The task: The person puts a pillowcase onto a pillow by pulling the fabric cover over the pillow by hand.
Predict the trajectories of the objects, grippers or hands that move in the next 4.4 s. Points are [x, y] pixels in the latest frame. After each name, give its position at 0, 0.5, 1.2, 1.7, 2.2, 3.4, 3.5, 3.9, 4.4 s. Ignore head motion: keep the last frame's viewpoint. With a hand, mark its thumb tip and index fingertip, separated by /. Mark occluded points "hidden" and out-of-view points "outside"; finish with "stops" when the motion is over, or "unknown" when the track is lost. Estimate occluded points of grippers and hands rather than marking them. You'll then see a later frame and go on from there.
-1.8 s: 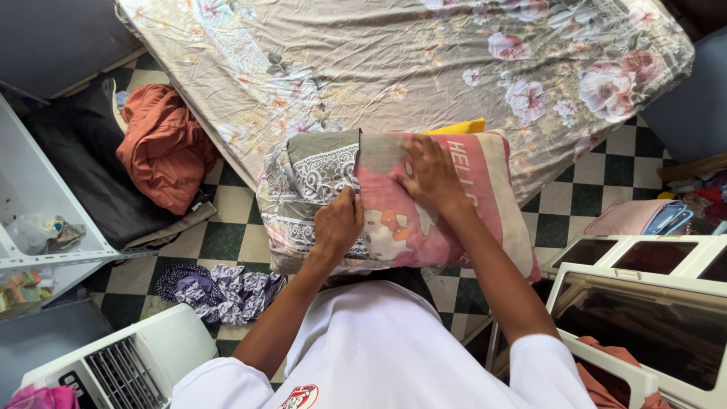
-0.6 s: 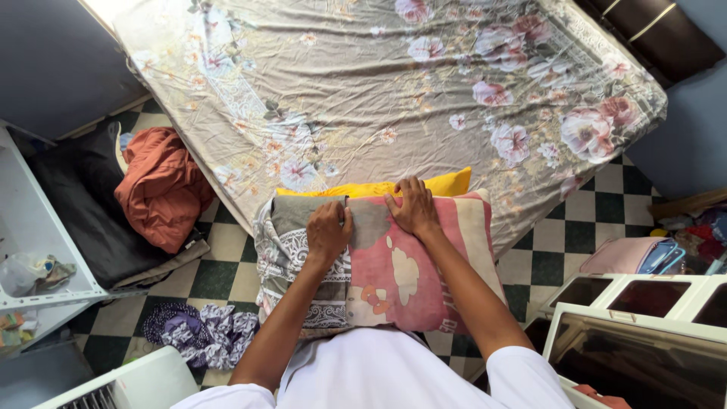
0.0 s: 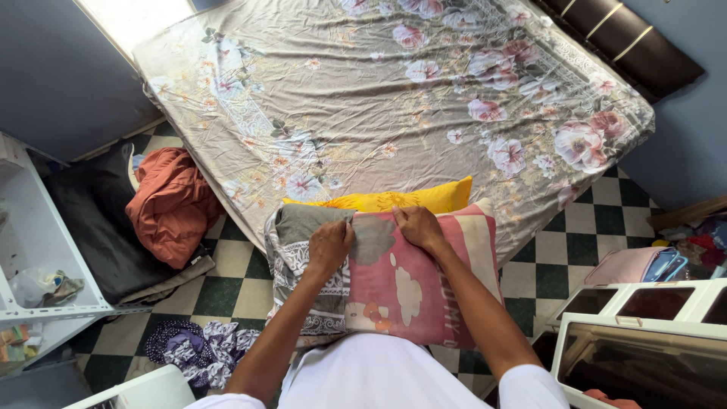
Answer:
pink patterned pillow: [415, 278] [436, 242] [441, 233] [430, 231] [421, 232] [420, 238] [422, 240] [429, 240] [441, 246]
grey floral pillowcase: [309, 267] [317, 224] [322, 232] [312, 233] [311, 231] [310, 240] [311, 243] [314, 249] [319, 254]
left hand: [348, 223]/[342, 231] [360, 232]/[348, 244] [388, 267]/[372, 275] [355, 190]/[345, 175] [350, 193]/[343, 182] [346, 194]/[342, 196] [346, 196]/[343, 196] [351, 203]/[348, 203] [369, 213]/[365, 217]
right hand: [393, 210]/[403, 223] [432, 198]/[439, 221] [384, 209]/[400, 189] [370, 216]/[380, 187] [367, 218]/[378, 190] [366, 217]/[374, 192] [366, 217]/[375, 192] [373, 215]/[382, 195] [385, 215]/[393, 210]

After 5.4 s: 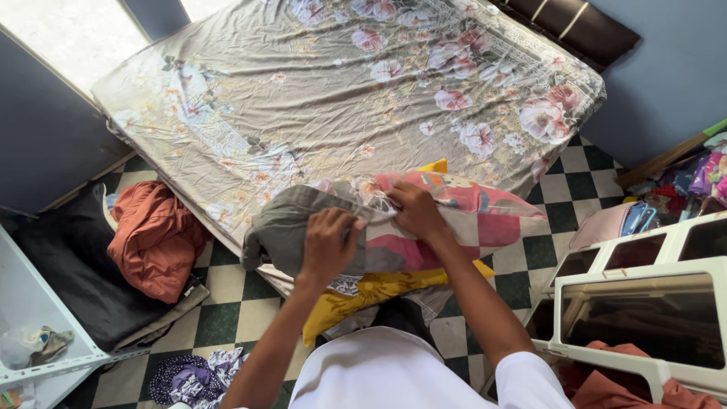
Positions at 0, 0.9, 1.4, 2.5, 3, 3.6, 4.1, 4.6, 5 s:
pink patterned pillow: [437, 225] [428, 224] [429, 230] [418, 212] [419, 220] [412, 222] [408, 231] [416, 234] [417, 239]
grey floral pillowcase: [307, 233] [306, 239] [305, 245] [312, 237] [310, 245] [312, 240] [311, 248] [321, 259] [321, 268]
left hand: [360, 225]/[353, 222] [340, 212]/[334, 201] [341, 231]/[337, 219] [344, 239]/[331, 253] [351, 209]/[324, 190] [343, 215]/[332, 198] [339, 211]/[334, 208] [335, 180]/[331, 180] [334, 193]/[329, 201]
right hand: [393, 202]/[388, 196] [386, 192]/[396, 178] [388, 193]/[392, 189] [398, 213]/[403, 215] [393, 203]/[401, 196] [358, 169]/[363, 163] [353, 180]/[358, 180] [357, 184]/[362, 186] [358, 187]/[365, 188]

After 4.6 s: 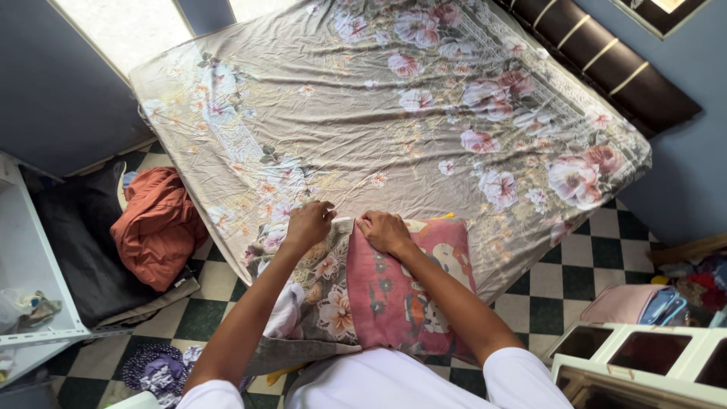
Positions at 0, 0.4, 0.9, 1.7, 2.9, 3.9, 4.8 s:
pink patterned pillow: [409, 284] [409, 289] [409, 290] [423, 267] [425, 263] [425, 278] [424, 281]
grey floral pillowcase: [304, 290] [304, 297] [302, 294] [287, 270] [291, 265] [298, 288] [303, 285]
left hand: [336, 210]/[333, 208] [333, 221]/[328, 228] [337, 231]/[329, 233] [329, 236]/[326, 237] [347, 242]/[339, 226] [357, 246]/[350, 250] [350, 239]/[332, 228]
right hand: [357, 220]/[363, 220] [358, 223]/[367, 223] [358, 230]/[371, 234] [366, 233]/[372, 232] [363, 274]/[365, 264] [380, 244]/[377, 231] [380, 243]/[380, 231]

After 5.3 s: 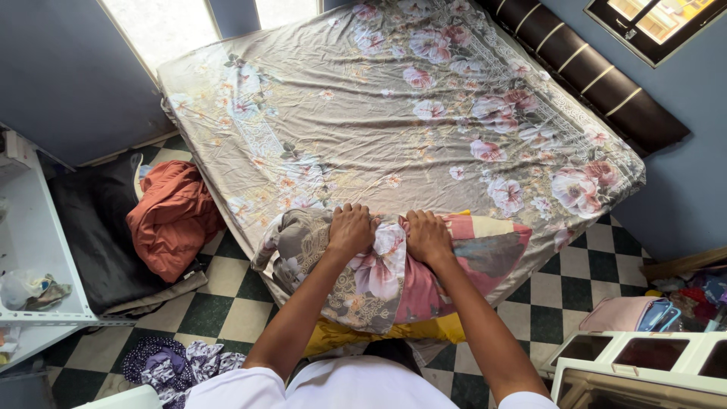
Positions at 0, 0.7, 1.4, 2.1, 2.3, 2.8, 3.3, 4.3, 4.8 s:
pink patterned pillow: [452, 261] [470, 279] [435, 245] [410, 252] [412, 256] [423, 263] [436, 270] [447, 267] [446, 270]
grey floral pillowcase: [335, 267] [342, 282] [323, 251] [303, 255] [304, 259] [317, 264] [337, 270] [343, 281] [339, 282]
left hand: [378, 219]/[363, 215] [382, 241]/[374, 238] [380, 252]/[374, 246] [362, 270]/[351, 275] [358, 269]/[347, 276] [360, 235]/[354, 244] [388, 233]/[372, 249] [398, 215]/[389, 226] [378, 208]/[372, 207]
right hand: [407, 226]/[411, 220] [419, 236]/[419, 237] [421, 242]/[415, 237] [373, 209]/[381, 191] [368, 204]/[375, 185] [379, 206]/[382, 208] [387, 210]/[389, 210] [388, 210]/[393, 213] [390, 212]/[394, 213]

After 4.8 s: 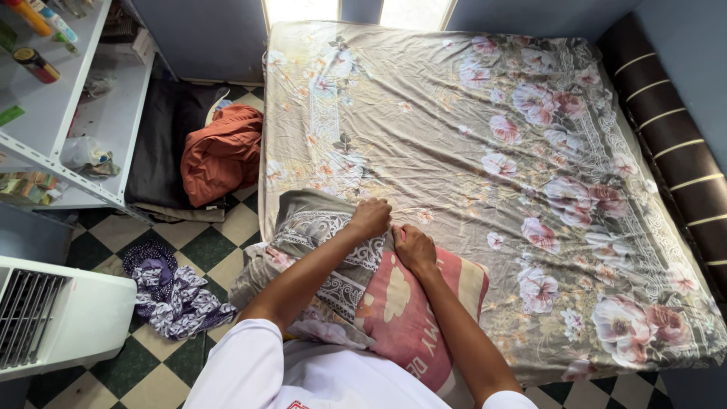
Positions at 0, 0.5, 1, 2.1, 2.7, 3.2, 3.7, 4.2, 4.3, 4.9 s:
pink patterned pillow: [418, 312] [407, 313] [390, 307] [435, 294] [423, 301] [417, 306] [425, 314] [422, 316] [421, 313] [419, 319]
grey floral pillowcase: [316, 264] [311, 260] [302, 252] [319, 222] [304, 222] [297, 233] [300, 234] [305, 239] [304, 237] [306, 248]
left hand: [390, 219]/[386, 216] [370, 207]/[365, 207] [359, 211]/[354, 210] [359, 234]/[356, 234] [363, 236]/[358, 230] [373, 222]/[369, 221] [377, 251]/[372, 250] [376, 270]/[379, 246] [373, 255]/[380, 233] [376, 241]/[372, 237]
right hand: [395, 226]/[400, 231] [398, 228]/[406, 232] [389, 230]/[399, 240] [398, 263]/[418, 276] [375, 261]/[388, 248] [379, 251]/[386, 251] [391, 260]/[398, 260] [381, 257]/[396, 244] [376, 257]/[398, 249] [393, 272]/[414, 254]

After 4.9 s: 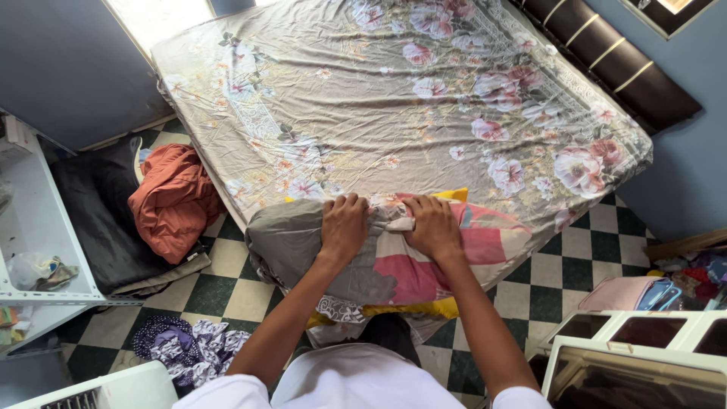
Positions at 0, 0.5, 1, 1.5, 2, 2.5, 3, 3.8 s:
pink patterned pillow: [443, 250] [443, 252] [445, 255] [445, 258] [453, 269] [460, 256] [429, 228] [418, 238]
grey floral pillowcase: [316, 252] [320, 256] [322, 260] [326, 265] [327, 272] [319, 266] [309, 236] [305, 244]
left hand: [371, 209]/[365, 208] [379, 211]/[374, 207] [379, 212]/[369, 207] [380, 213]/[372, 213] [381, 222]/[372, 229] [371, 211]/[361, 223] [367, 256]/[353, 243] [360, 223]/[344, 194]
right hand: [400, 226]/[407, 200] [403, 232]/[410, 195] [399, 230]/[411, 205] [398, 231]/[413, 209] [405, 239]/[421, 234] [430, 242]/[436, 234] [399, 240]/[403, 239] [374, 206]/[384, 198]

